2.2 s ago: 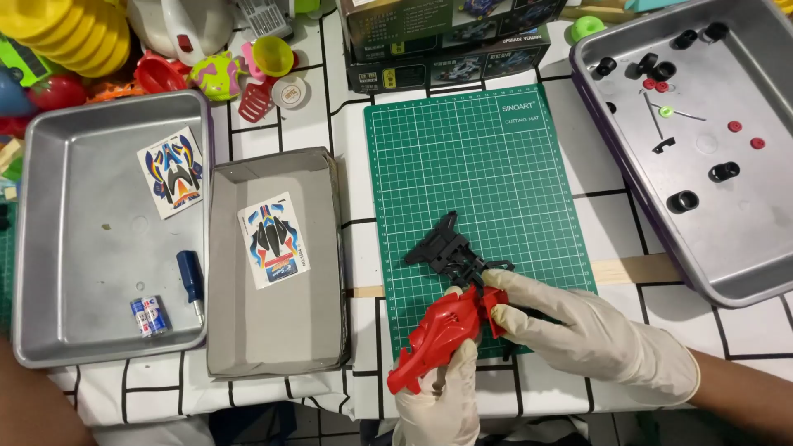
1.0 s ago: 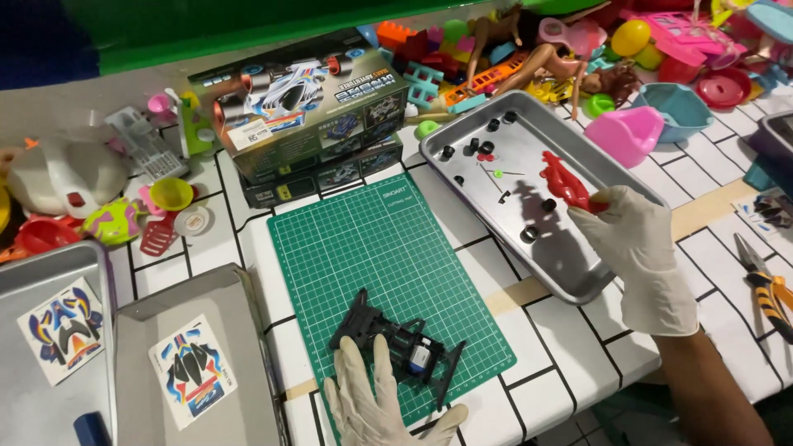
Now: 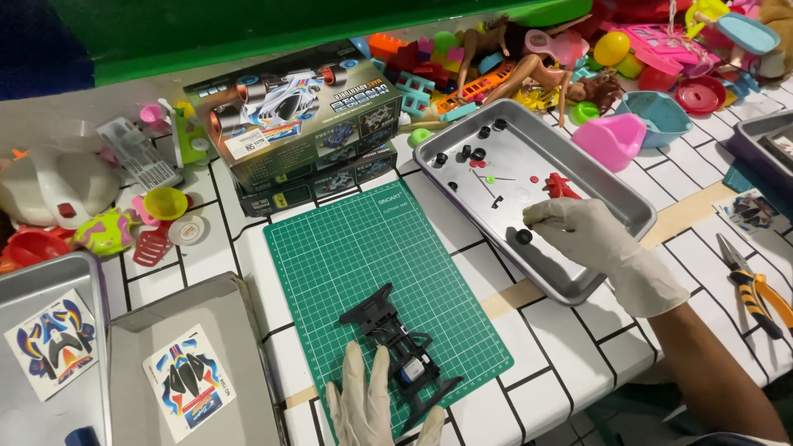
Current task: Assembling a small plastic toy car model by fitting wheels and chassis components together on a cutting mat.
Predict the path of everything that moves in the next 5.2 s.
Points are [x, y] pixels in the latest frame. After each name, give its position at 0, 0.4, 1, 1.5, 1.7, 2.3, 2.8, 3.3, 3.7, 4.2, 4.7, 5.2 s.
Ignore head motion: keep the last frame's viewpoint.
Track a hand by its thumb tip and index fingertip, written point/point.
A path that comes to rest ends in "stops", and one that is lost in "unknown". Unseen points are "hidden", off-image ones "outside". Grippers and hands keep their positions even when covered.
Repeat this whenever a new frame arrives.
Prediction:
left hand: [444, 406]/[382, 348] [441, 404]/[385, 348] [440, 397]/[387, 347] [442, 397]/[388, 347] [439, 397]/[388, 347] [442, 403]/[391, 350] [442, 407]/[391, 352] [438, 402]/[388, 353] [437, 415]/[387, 356] [367, 408]/[390, 377] [442, 406]/[392, 352] [442, 412]/[394, 357]
right hand: [541, 227]/[525, 220] [531, 238]/[524, 228] [528, 240]/[527, 232] [529, 235]/[526, 229] [528, 236]/[526, 232] [532, 233]/[523, 225] [534, 227]/[521, 208] [531, 227]/[531, 236] [532, 231]/[543, 241] [542, 235]/[547, 246] [528, 231]/[528, 237] [520, 210]/[496, 193]

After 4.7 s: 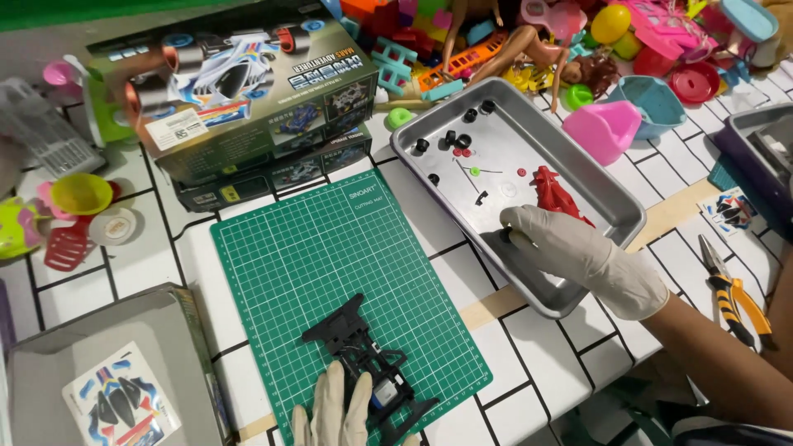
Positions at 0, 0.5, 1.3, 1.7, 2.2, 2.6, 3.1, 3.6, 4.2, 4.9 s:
black toy tire: [508, 232] [518, 234] [530, 165] [508, 230] [509, 244] [509, 253] stops
black toy tire: [463, 141] [463, 141] [463, 141] [463, 141] [463, 141] [463, 141] [464, 125] hidden hidden hidden
left hand: [418, 427]/[365, 368] [418, 429]/[367, 375] [411, 426]/[362, 376] [411, 435]/[368, 377] [416, 430]/[369, 378] [411, 430]/[365, 379] [407, 422]/[363, 374] [410, 421]/[364, 373] [408, 413]/[369, 366] [409, 424]/[369, 374]
right hand: [515, 233]/[515, 239] [512, 216]/[485, 192] [561, 173]/[533, 148] [530, 225]/[505, 224] [511, 250]/[487, 202] [487, 200]/[470, 189] [465, 138]/[458, 126] [451, 153]/[427, 137] [439, 144]/[411, 133] [522, 227]/[510, 231]

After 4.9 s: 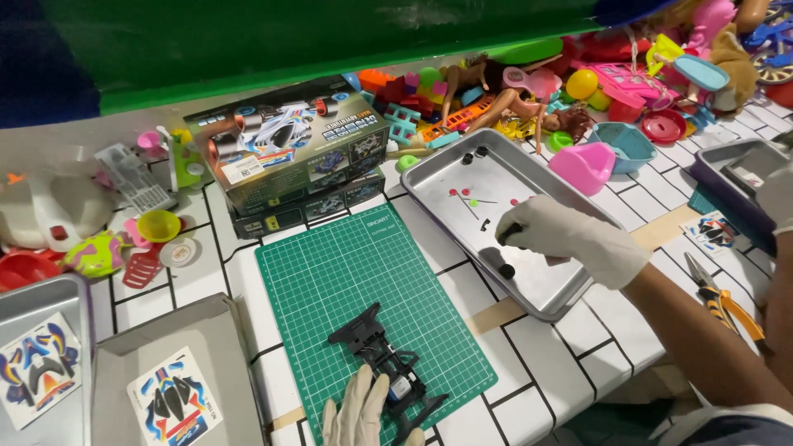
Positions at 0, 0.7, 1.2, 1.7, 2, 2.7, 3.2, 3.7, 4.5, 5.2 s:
black toy tire: [467, 159] [469, 157] [484, 191] [499, 225] [508, 245] stops
left hand: [422, 418]/[385, 375] [419, 417]/[381, 371] [417, 415]/[380, 371] [418, 415]/[383, 374] [420, 422]/[382, 376] [421, 426]/[385, 375] [423, 424]/[385, 376] [422, 428]/[384, 377] [421, 442]/[381, 384] [418, 431]/[384, 380]
right hand: [511, 240]/[502, 245] [468, 161]/[462, 153] [483, 157]/[476, 154] [502, 196]/[497, 192] [537, 252]/[519, 238] [537, 265]/[531, 254] [545, 267]/[528, 255] [542, 264]/[528, 257] [544, 262]/[538, 263] [559, 270]/[555, 263]

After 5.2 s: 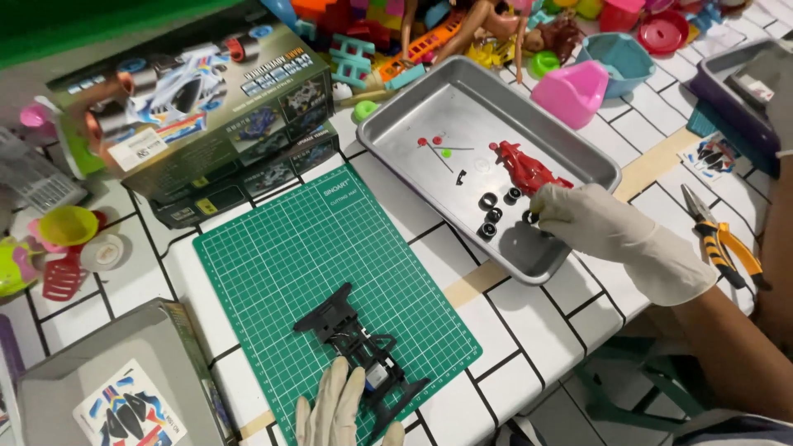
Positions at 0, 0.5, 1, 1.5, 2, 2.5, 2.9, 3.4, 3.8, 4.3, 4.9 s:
black toy tire: [488, 199] [488, 199] [488, 199] [485, 195] [482, 191] [463, 200] stops
black toy tire: [537, 233] [537, 233] [523, 223] stops
black plastic wheel rim: [493, 216] [493, 216] [493, 216] [493, 216] [493, 216] [493, 212] [489, 192] [478, 191] hidden hidden hidden
right hand: [545, 225]/[539, 217] [547, 217]/[502, 157] [536, 212]/[510, 169] [499, 194]/[484, 168] [497, 197]/[472, 185] [505, 214]/[488, 213] [492, 204]/[481, 189] [470, 203]/[463, 196] [473, 204]/[464, 196] [468, 193]/[474, 202] [468, 196]/[487, 209]

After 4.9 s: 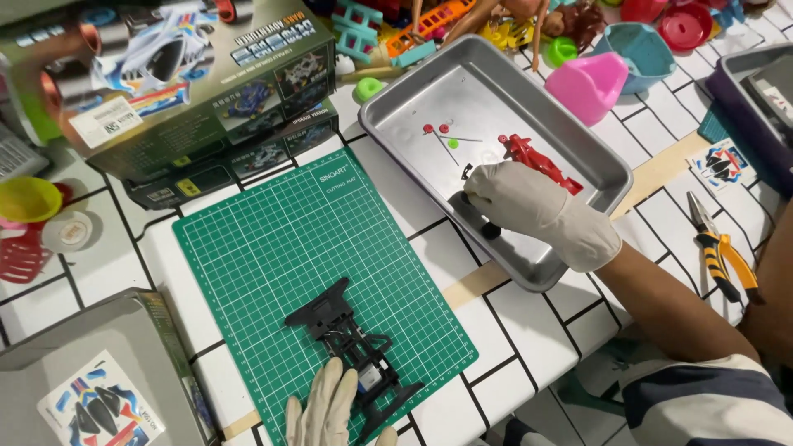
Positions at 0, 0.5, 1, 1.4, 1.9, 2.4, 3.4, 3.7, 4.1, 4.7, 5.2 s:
black toy tire: hidden hidden [499, 198] [499, 198] [498, 198] [499, 197] [499, 200] [499, 200] [497, 195] [494, 187] [491, 180]
left hand: [395, 418]/[350, 369] [395, 421]/[348, 371] [400, 407]/[355, 361] [398, 412]/[352, 364] [397, 414]/[353, 364] [398, 413]/[354, 360] [395, 418]/[352, 367] [399, 420]/[353, 366] [396, 420]/[352, 371] [389, 440]/[335, 396] [393, 437]/[338, 388]
right hand: [474, 192]/[493, 207] [503, 200]/[448, 143] [529, 199]/[509, 195] [516, 197]/[503, 178] [507, 197]/[494, 188] [507, 199]/[491, 191] [500, 198]/[490, 196] [509, 194]/[503, 202] [485, 176]/[494, 179] [477, 191]/[462, 97] [470, 138]/[461, 141]

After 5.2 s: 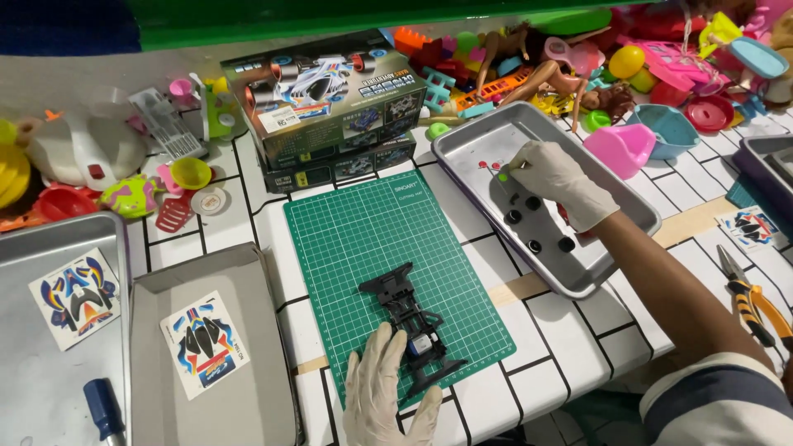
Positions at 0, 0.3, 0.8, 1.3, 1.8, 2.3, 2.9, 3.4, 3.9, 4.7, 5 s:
black toy car chassis: [411, 326] [411, 326] [411, 326] [411, 326] [411, 326] [411, 326] [411, 326] [411, 326] [422, 348] [405, 309] [407, 311]
thin metal axle rod: [513, 168] [533, 154] [496, 223] [443, 322] [432, 358] hidden hidden hidden hidden [449, 326] [448, 326]
black toy tire: [533, 203] [533, 203] [535, 194] [424, 355] [414, 379] [413, 379] [424, 376] [473, 332] hidden hidden hidden
left hand: [438, 383]/[399, 331] [435, 383]/[400, 332] [421, 390]/[397, 338] [429, 376]/[406, 352] [418, 390]/[394, 370] [423, 392]/[396, 379] [418, 376]/[409, 419] [388, 393]/[402, 330] [447, 389]/[428, 326] [405, 344]/[395, 315] [405, 343]/[397, 315]
right hand: [517, 170]/[509, 173] [560, 162]/[539, 162] [540, 202]/[538, 159] [438, 370]/[427, 325] [441, 369]/[435, 371] [436, 371]/[456, 343] [442, 373]/[441, 378] [487, 323]/[479, 326] [497, 335]/[483, 316] [491, 339]/[466, 346] [488, 340]/[467, 346]

